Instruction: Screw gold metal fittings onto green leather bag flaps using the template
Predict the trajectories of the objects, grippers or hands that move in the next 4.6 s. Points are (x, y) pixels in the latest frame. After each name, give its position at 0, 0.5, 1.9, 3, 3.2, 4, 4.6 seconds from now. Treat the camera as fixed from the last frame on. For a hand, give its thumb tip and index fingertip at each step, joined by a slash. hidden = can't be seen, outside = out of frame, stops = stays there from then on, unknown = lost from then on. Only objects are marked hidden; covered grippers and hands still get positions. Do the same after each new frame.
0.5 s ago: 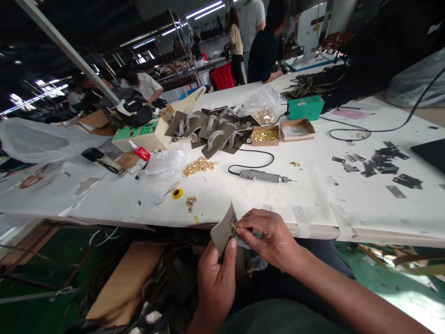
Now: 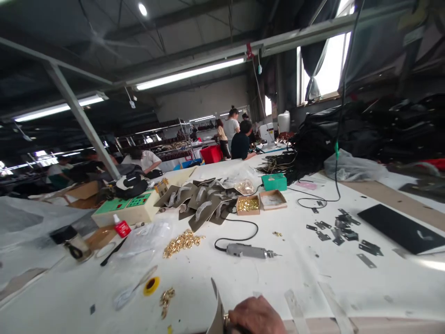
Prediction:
green leather bag flap with beige backing: outside (243, 321) outside outside outside outside outside
small grey metal template plate: hidden hidden (254, 292) (249, 303) stops

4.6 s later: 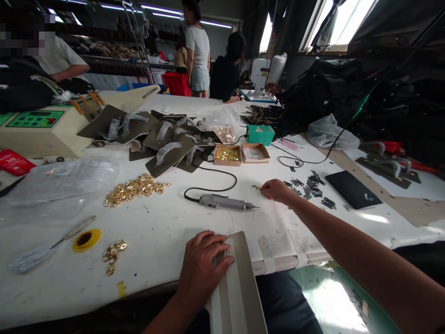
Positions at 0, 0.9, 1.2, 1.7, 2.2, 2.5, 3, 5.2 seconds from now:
green leather bag flap with beige backing: (236, 291) (238, 294) (237, 293) (236, 291) (236, 292) (237, 292) (237, 292) (234, 246)
left hand: (228, 259)/(229, 250) (228, 257)/(230, 249) (227, 258)/(229, 250) (227, 259)/(229, 251) (227, 259)/(228, 250) (227, 258)/(228, 250) (227, 259)/(229, 250) (236, 268)/(231, 250)
right hand: (263, 194)/(262, 194) (282, 203)/(281, 203) (283, 203)/(283, 204) (263, 193)/(264, 196) (262, 192)/(264, 196) (270, 192)/(270, 196) (270, 191)/(271, 195) unknown

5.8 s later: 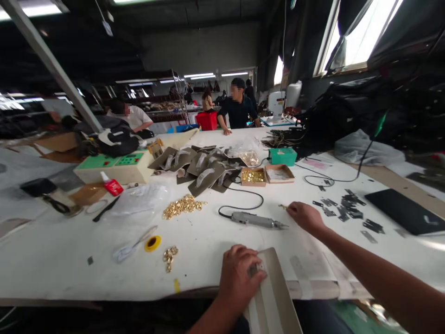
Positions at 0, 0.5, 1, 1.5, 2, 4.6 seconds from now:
green leather bag flap with beige backing: (272, 299) (280, 332) (280, 329) (273, 309) (270, 301) (265, 263)
grey electric screwdriver: (257, 220) (257, 220) (257, 220) (257, 220) (257, 220) (294, 229)
right hand: (289, 208)/(291, 212) (266, 262)/(267, 269) (265, 262)/(266, 264) (266, 264)/(264, 263) (266, 263)/(265, 265) (287, 215)/(287, 221)

